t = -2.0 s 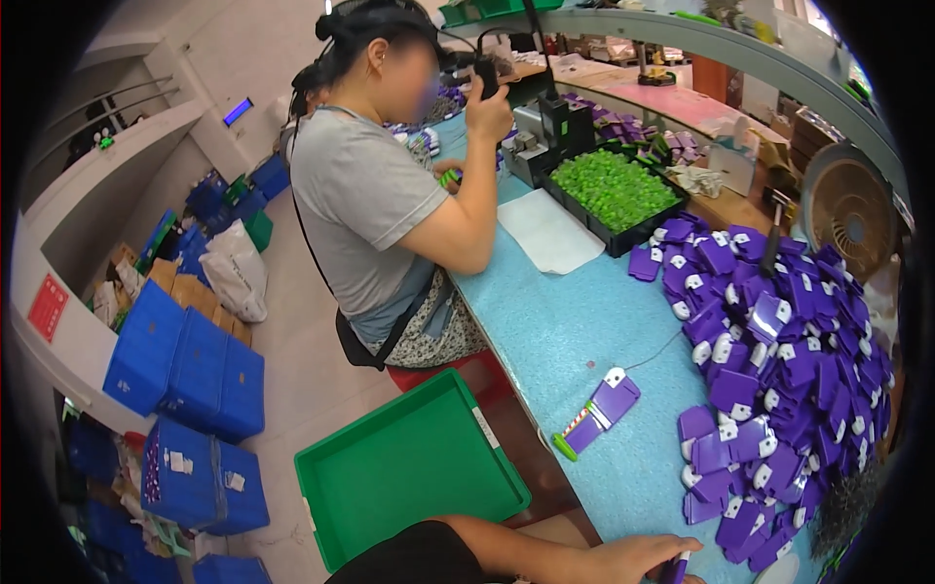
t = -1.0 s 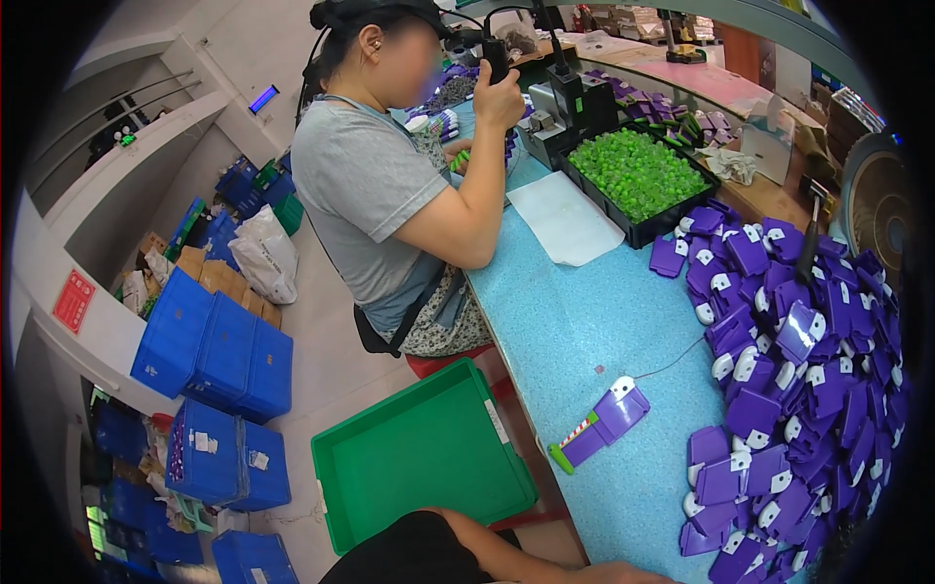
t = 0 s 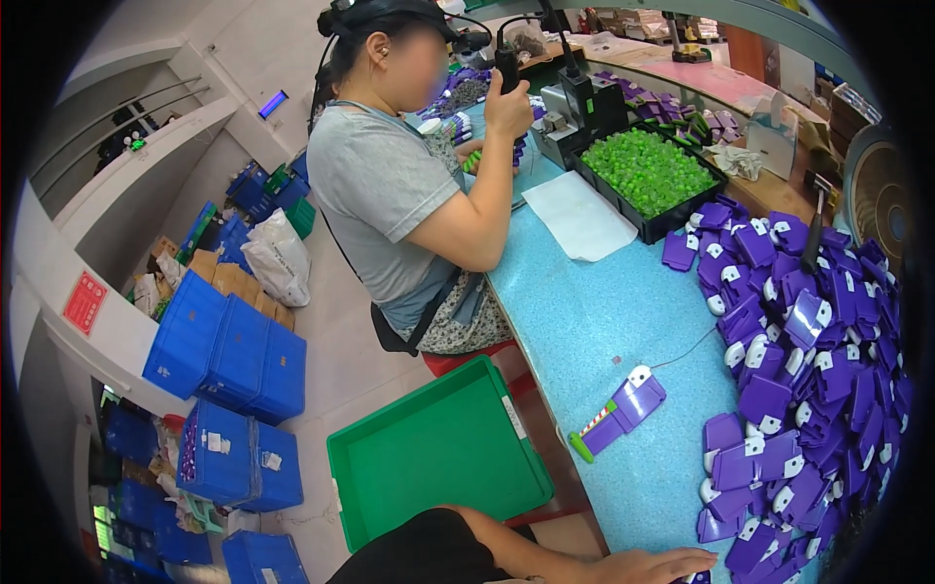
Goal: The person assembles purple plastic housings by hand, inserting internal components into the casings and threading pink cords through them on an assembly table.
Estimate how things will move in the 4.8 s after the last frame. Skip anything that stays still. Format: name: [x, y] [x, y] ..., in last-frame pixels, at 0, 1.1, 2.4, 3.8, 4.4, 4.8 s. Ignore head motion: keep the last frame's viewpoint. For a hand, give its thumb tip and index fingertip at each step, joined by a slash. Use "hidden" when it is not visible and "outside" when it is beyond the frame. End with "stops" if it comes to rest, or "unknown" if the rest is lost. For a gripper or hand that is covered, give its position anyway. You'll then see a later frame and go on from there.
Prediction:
purple housing with green-tipped slider and pink cord: [697, 578] [684, 572] outside outside outside outside
left hand: outside/[712, 565] outside/[711, 543] outside outside outside outside

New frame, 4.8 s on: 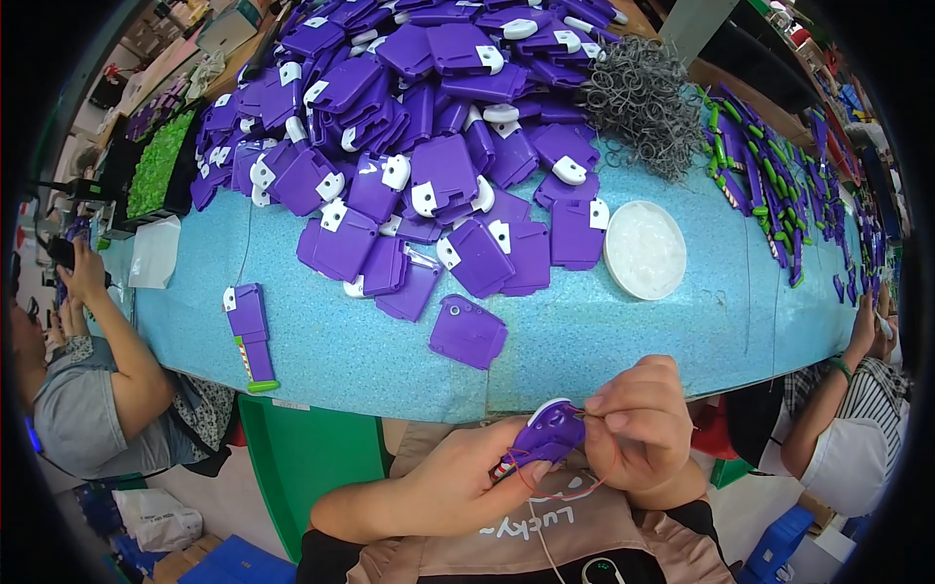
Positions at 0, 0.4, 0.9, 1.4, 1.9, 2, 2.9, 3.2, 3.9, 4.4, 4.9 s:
purple housing with green-tipped slider and pink cord: [544, 439] [541, 442] [538, 444] [484, 437] [470, 435] [486, 434] [510, 450] [452, 422] [429, 401] [423, 386] [421, 389]
left hand: [547, 475]/[553, 444] [546, 477]/[552, 445] [546, 478]/[553, 446] [484, 465]/[500, 421] [466, 461]/[487, 426] [485, 465]/[510, 426] [510, 481]/[529, 439] [460, 445]/[465, 408] [440, 415]/[435, 384] [432, 399]/[430, 374] [431, 403]/[427, 374]
right hand: [577, 422]/[606, 421] [573, 434]/[596, 439] [567, 430]/[581, 425] [679, 396]/[680, 373] [583, 419]/[606, 393] [585, 455]/[604, 433] [554, 497]/[565, 449] outside [635, 122]/[665, 48] [698, 79]/[700, 69] [707, 63]/[699, 67]

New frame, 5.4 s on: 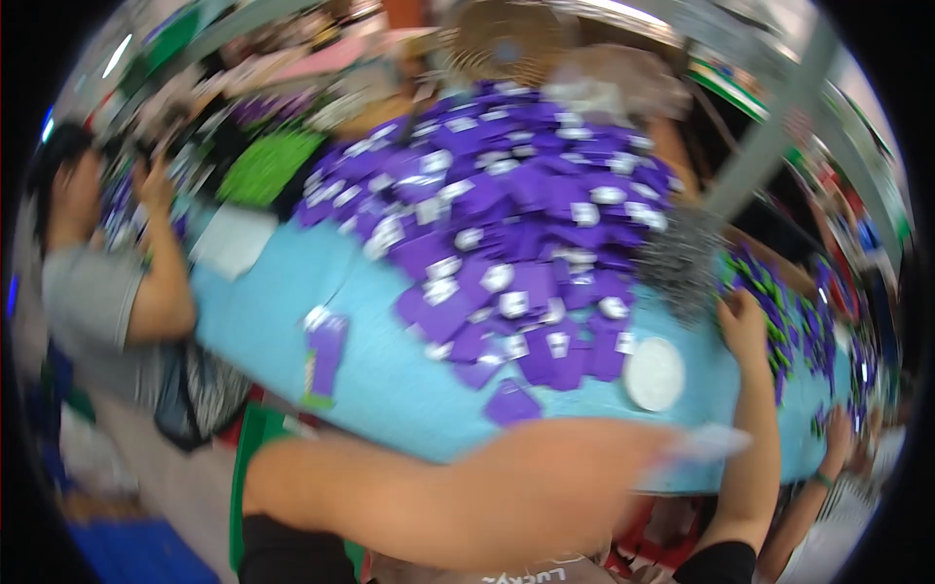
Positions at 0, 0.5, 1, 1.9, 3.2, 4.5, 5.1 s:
purple housing with green-tipped slider and pink cord: [679, 453] [672, 494] [434, 465] [447, 412] [514, 453] [482, 440] [547, 475]
purple housing cover with white corner: [513, 404] [513, 404] [513, 404] [513, 404] [513, 404] [544, 429] [558, 462]
small metal spring: hidden hidden hidden hidden [697, 372] [455, 423] hidden
left hand: [635, 484]/[673, 447] [634, 542]/[643, 501] [428, 486]/[436, 462] [445, 421]/[446, 401] [501, 471]/[509, 450] [480, 465]/[487, 433] [535, 508]/[543, 459]
right hand: [723, 305]/[731, 302] [689, 297]/[692, 287] [647, 295]/[648, 292] [632, 294]/[638, 285] [698, 383]/[717, 375] [530, 489]/[536, 440] [558, 477]/[578, 458]

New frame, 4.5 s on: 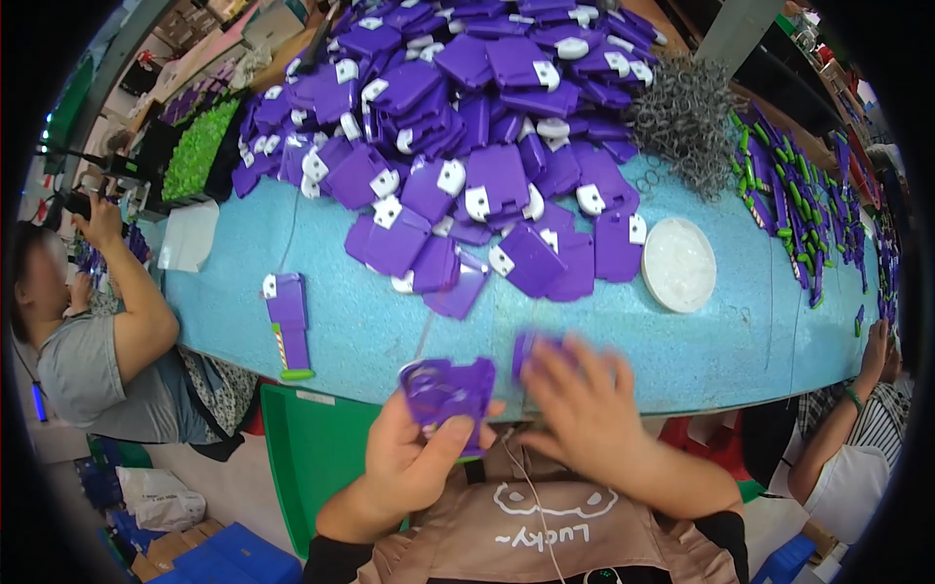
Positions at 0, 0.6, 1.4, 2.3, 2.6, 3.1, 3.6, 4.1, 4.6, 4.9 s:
purple housing with green-tipped slider and pink cord: [449, 401] [540, 431] [498, 423] [436, 387] [282, 323] [283, 332] stops
purple housing cover with white corner: [541, 358] [554, 408] [491, 411] [429, 364] [282, 304] stops
purple housing half with white corner: [574, 266] [574, 266] [574, 266] [574, 266] [548, 342] [530, 423] [526, 419] [557, 448] [546, 422] [565, 542]
purple housing cover with white corner: hidden hidden hidden hidden [549, 338] [523, 417] [567, 342] stops
purple slider with green tip and pink cord: hidden hidden hidden hidden hidden hidden hidden [792, 276] [518, 491] [492, 562]
purple housing with white corner: [527, 260] [527, 260] [527, 260] [527, 260] [535, 295] stops
left hand: [464, 423]/[467, 380] [543, 459]/[544, 398] [487, 434]/[490, 400] [409, 361]/[416, 348] [275, 303]/[263, 295] [528, 482]/[496, 365] [504, 438]/[498, 352] [539, 439]/[556, 445] [534, 441]/[565, 434] [534, 568]/[578, 551]
right hand: [542, 427]/[535, 371] [564, 421]/[583, 397] [535, 471]/[546, 427] [530, 438]/[563, 295] [559, 397]/[575, 335] [551, 468]/[545, 418] [752, 211]/[751, 202] [791, 294]/[798, 273] [589, 437]/[601, 412] [567, 440]/[547, 429]

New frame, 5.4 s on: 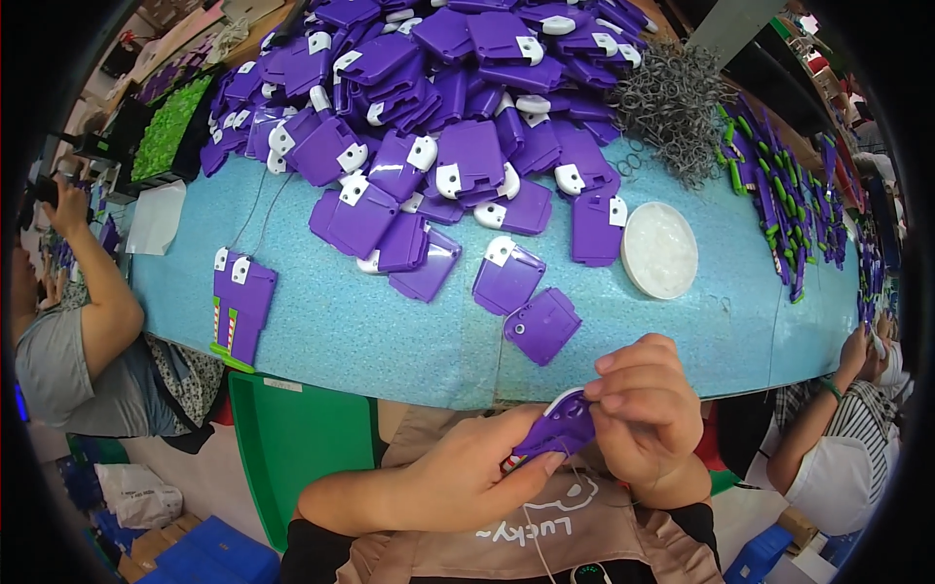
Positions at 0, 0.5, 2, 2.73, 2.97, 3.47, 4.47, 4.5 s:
purple housing half with white corner: [561, 425] [566, 435] [485, 391] [468, 367] [460, 371] [458, 369] [491, 381] [492, 384]
purple slider with green tip and pink cord: [523, 454] [517, 465] hidden [464, 440] [458, 445] [459, 441] [479, 453] [477, 457]
small metal spring: hidden hidden hidden [710, 198] [731, 143] [696, 204] [720, 235] [723, 239]
left hand: [553, 467]/[559, 435] [552, 483]/[570, 445] [480, 419]/[484, 379] [463, 401]/[467, 367] [450, 403]/[454, 366] [453, 401]/[457, 368] [479, 415]/[487, 379] [480, 418]/[488, 381]
right hand: [586, 413]/[604, 404] [608, 419]/[598, 408] [631, 366]/[645, 283] [731, 192]/[730, 202] [737, 153]/[735, 161] [705, 210]/[712, 212] [716, 255]/[733, 244] [720, 253]/[738, 242]

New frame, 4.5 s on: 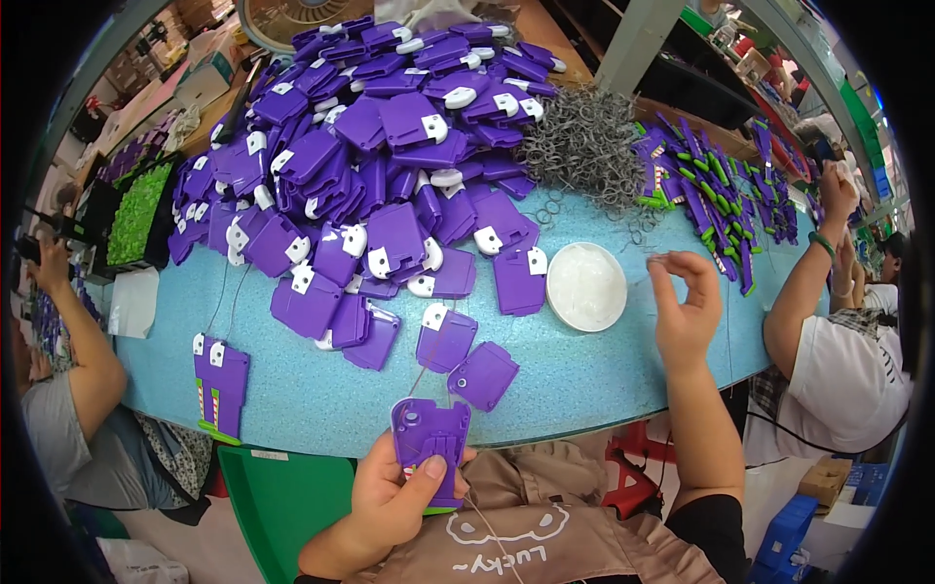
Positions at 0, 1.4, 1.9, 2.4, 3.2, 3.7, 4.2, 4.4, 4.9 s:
purple housing half with white corner: [431, 434] [503, 466] [489, 460] [395, 427] [463, 450] [460, 491] [440, 455] [440, 452] [392, 429]
purple housing cover with white corner: [484, 375] [484, 375] [484, 375] [488, 381] [475, 436] [458, 477] [438, 443] [439, 447] [393, 423]
purple slider with green tip and pink cord: [441, 496] hidden [461, 484] [403, 488] hidden hidden [476, 465] [474, 507] [434, 477]
small metal spring: [650, 257] hidden hidden [375, 411] hidden hidden hidden hidden hidden
left hand: [437, 463]/[441, 431] [502, 501]/[512, 472] [493, 490]/[497, 475] [403, 455]/[411, 426] [471, 475]/[468, 431] [458, 504]/[457, 468] [425, 476]/[438, 433] [415, 458]/[446, 426] [368, 434]/[388, 405]
right hand: [650, 271]/[665, 256] [531, 446]/[498, 391] [488, 437]/[474, 427] [506, 437]/[497, 383] [485, 446]/[492, 418] [469, 509]/[482, 475] [473, 485]/[471, 433] [462, 496]/[460, 407] [448, 521]/[443, 361]

